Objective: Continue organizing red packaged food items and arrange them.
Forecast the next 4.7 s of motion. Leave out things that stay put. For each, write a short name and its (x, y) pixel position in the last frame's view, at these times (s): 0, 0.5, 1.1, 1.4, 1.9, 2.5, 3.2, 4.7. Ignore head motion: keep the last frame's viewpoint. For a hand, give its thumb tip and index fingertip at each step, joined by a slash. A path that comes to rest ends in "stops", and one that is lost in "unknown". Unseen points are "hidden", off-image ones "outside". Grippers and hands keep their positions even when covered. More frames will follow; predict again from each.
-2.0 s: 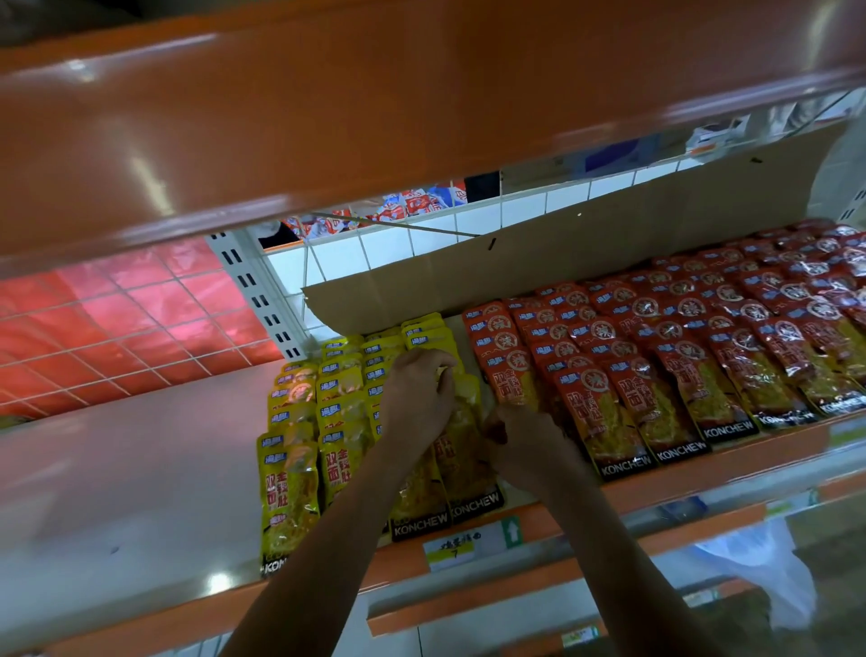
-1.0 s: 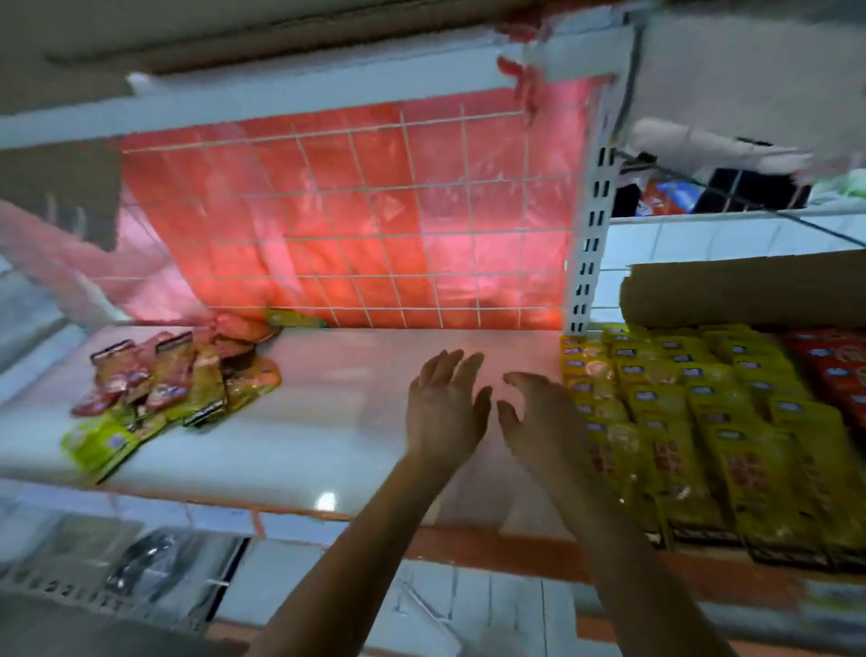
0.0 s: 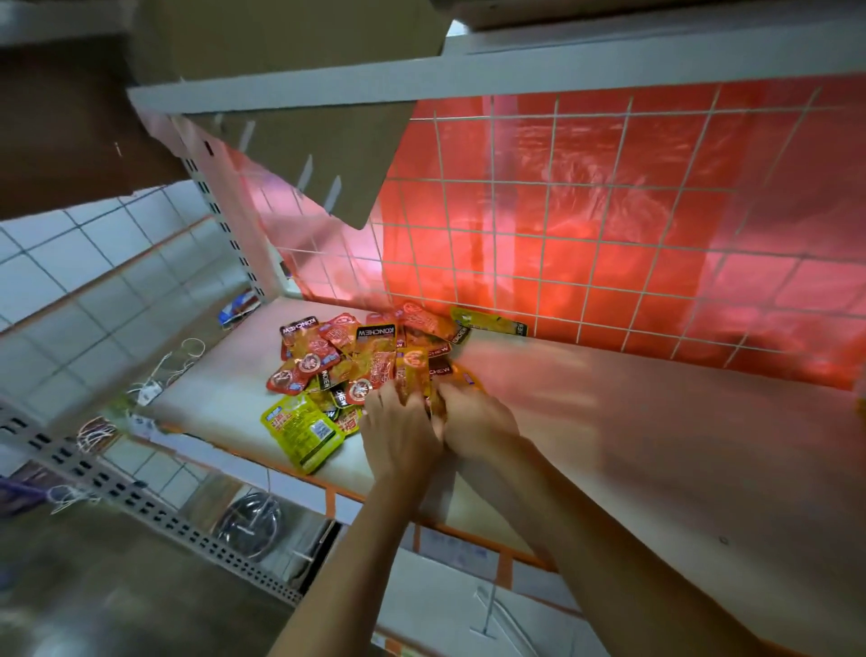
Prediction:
yellow snack packet: hidden (444, 384) (600, 412) (793, 455) outside outside outside outside
yellow snack packet: (413, 374) (543, 417) (679, 449) outside outside outside outside outside
left hand: (433, 410)/(417, 397) (474, 412)/(459, 399) (603, 398)/(593, 395) (784, 442)/(777, 441) outside outside outside outside
right hand: (434, 414)/(430, 392) (540, 417)/(534, 404) (675, 434)/(712, 401) outside outside outside outside outside

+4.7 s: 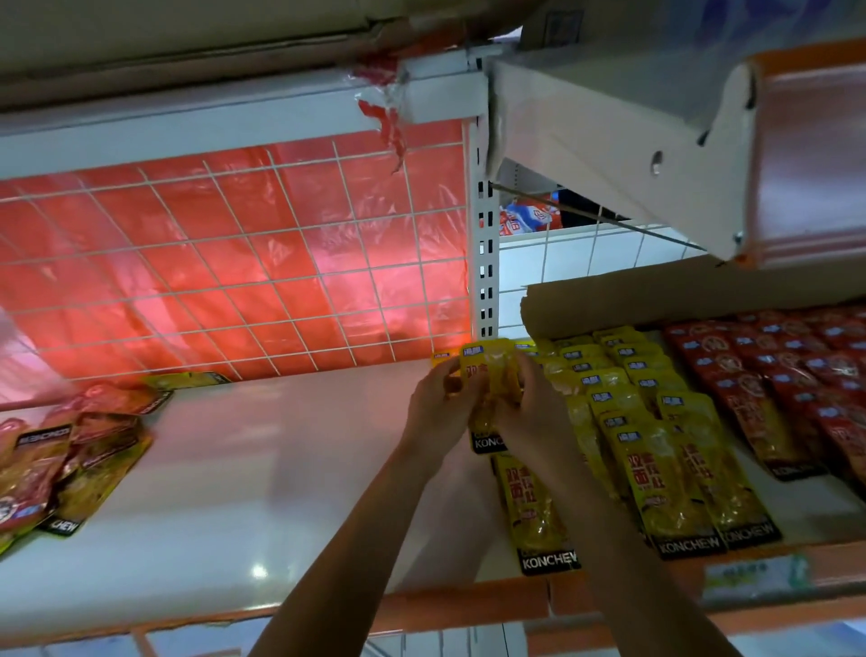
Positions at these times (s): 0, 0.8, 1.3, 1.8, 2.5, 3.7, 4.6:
yellow snack packet: (490, 396) (460, 401) (451, 399) (437, 405) hidden hidden hidden
yellow snack packet: (97, 481) (97, 481) (97, 481) (97, 481) (97, 481) (180, 455) (385, 402)
yellow snack packet: (183, 381) (183, 381) (183, 381) (183, 381) (183, 381) (208, 389) (444, 403)
left hand: (483, 375)/(487, 366) (456, 380)/(446, 369) (444, 379)/(423, 372) (248, 439)/(223, 410) (48, 502)/outside (163, 460)/(147, 454) (372, 413)/(373, 410)
right hand: (493, 395)/(497, 359) (490, 410)/(496, 377) (472, 406)/(473, 374) (257, 453)/(252, 413) (91, 514)/(68, 499) (227, 384)/(219, 380) (447, 389)/(450, 357)

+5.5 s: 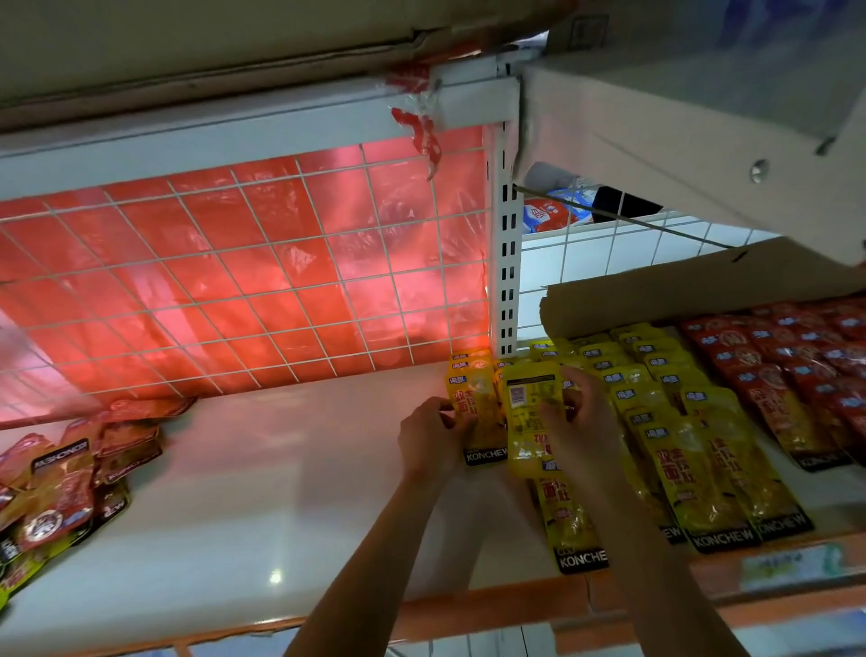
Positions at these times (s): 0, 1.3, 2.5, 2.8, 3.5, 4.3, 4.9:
yellow snack packet: (532, 417) (481, 437) (489, 443) (489, 443) hidden hidden hidden
yellow-green snack packet: outside outside outside outside outside (187, 491) (421, 405)
red snack packet: (57, 494) (57, 494) (57, 494) (57, 494) (45, 498) (253, 446) (498, 409)
left hand: (470, 409)/(453, 403) (468, 419)/(472, 418) (329, 450)/(321, 435) (163, 513)/(134, 491) (4, 593)/outside (148, 462)/(160, 465) (393, 427)/(386, 408)
right hand: (543, 404)/(558, 365) (524, 419)/(499, 395) (347, 467)/(336, 436) (173, 525)/(171, 487) (45, 538)/(35, 473) (264, 428)/(253, 422) (492, 404)/(496, 382)

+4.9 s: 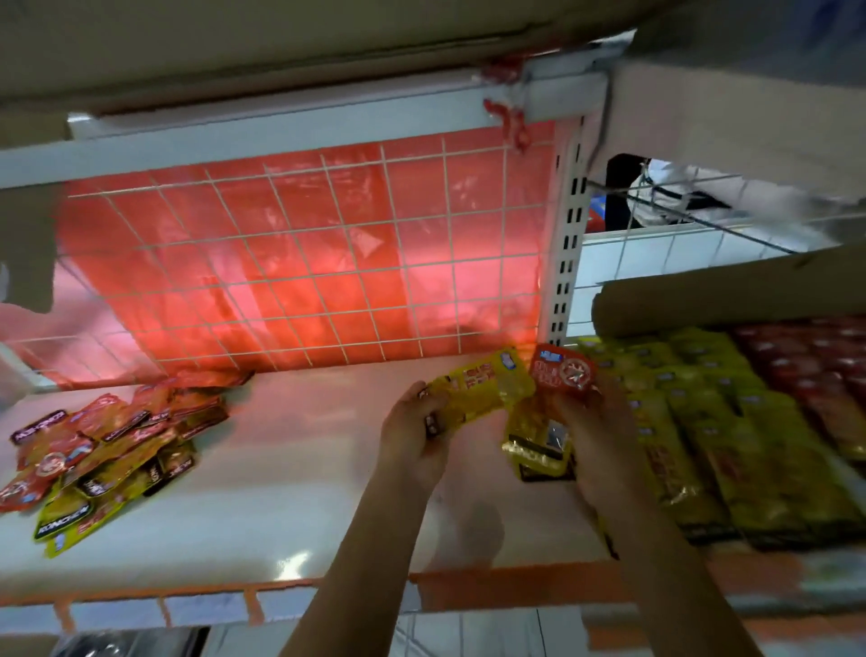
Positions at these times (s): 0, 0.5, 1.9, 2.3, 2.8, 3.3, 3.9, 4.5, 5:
yellow-green snack packet: (476, 389) (530, 429) (550, 460) stops
red snack packet: (555, 396) (631, 390) (808, 427) outside outside outside hidden hidden hidden
red snack packet: hidden hidden hidden hidden hidden hidden hidden (147, 438) (174, 443)
left hand: (449, 407)/(444, 388) (518, 439)/(519, 399) (780, 416)/(757, 383) (841, 424)/(837, 388) (865, 429)/(865, 427) (753, 402)/(761, 384) (416, 419)/(403, 392) (122, 474)/(127, 467) (173, 469)/(162, 475)
right hand: (549, 390)/(554, 371) (630, 391)/(632, 361) (826, 391)/(807, 382) outside outside (801, 406)/(789, 384) (433, 440)/(428, 410) (209, 438)/(202, 414) (206, 466)/(201, 465)

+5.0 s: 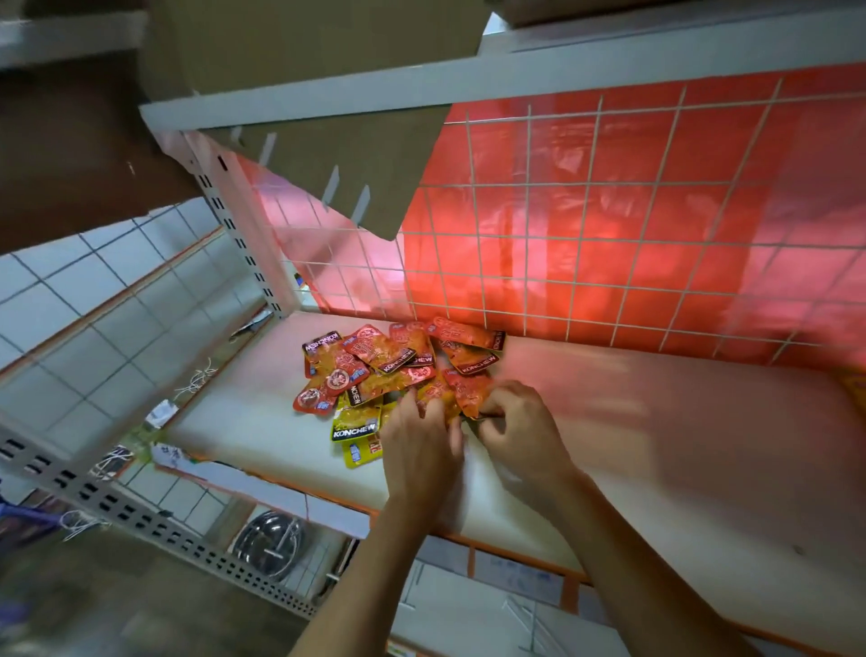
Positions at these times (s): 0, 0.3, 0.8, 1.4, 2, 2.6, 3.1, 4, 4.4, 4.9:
yellow snack packet: (434, 394) (464, 389) (637, 430) outside outside stops
red snack packet: (468, 393) (513, 416) (699, 432) outside outside outside outside outside outside hidden
left hand: (454, 417)/(440, 419) (484, 424)/(460, 407) (652, 436)/(647, 422) outside outside outside outside outside outside outside
right hand: (486, 422)/(481, 420) (541, 442)/(535, 443) (705, 480)/(702, 468) outside outside outside outside outside outside outside

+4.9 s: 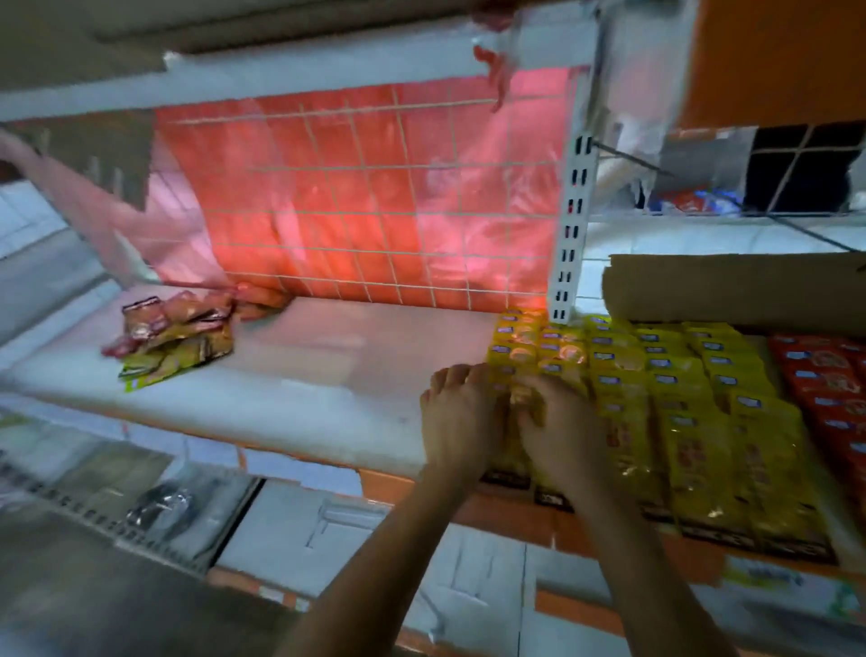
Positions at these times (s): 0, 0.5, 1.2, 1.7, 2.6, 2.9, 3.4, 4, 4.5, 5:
yellow snack packet: (165, 364) (165, 364) (177, 368) (268, 346) (387, 338) (451, 341) (476, 329) (469, 315) hidden hidden
yellow snack packet: (218, 344) (218, 344) (219, 339) (327, 351) (429, 341) (504, 338) (521, 343) (467, 343) (476, 351) (475, 344)
left hand: (502, 392)/(489, 368) (275, 356)/(262, 336) (200, 373)/(203, 361) (290, 373)/(287, 371) (392, 359)/(405, 336) (452, 366)/(451, 347) (478, 349)/(476, 340) (458, 327)/(453, 307) (471, 337)/(464, 329) (469, 326)/(463, 326)
right hand: (517, 405)/(508, 381) (289, 366)/(295, 340) (222, 367)/(213, 333) (327, 359)/(342, 363) (416, 327)/(438, 324) (501, 322)/(511, 325) (526, 321)/(546, 305) (499, 326)/(513, 306) (495, 331)/(508, 311) (485, 326)/(498, 309)

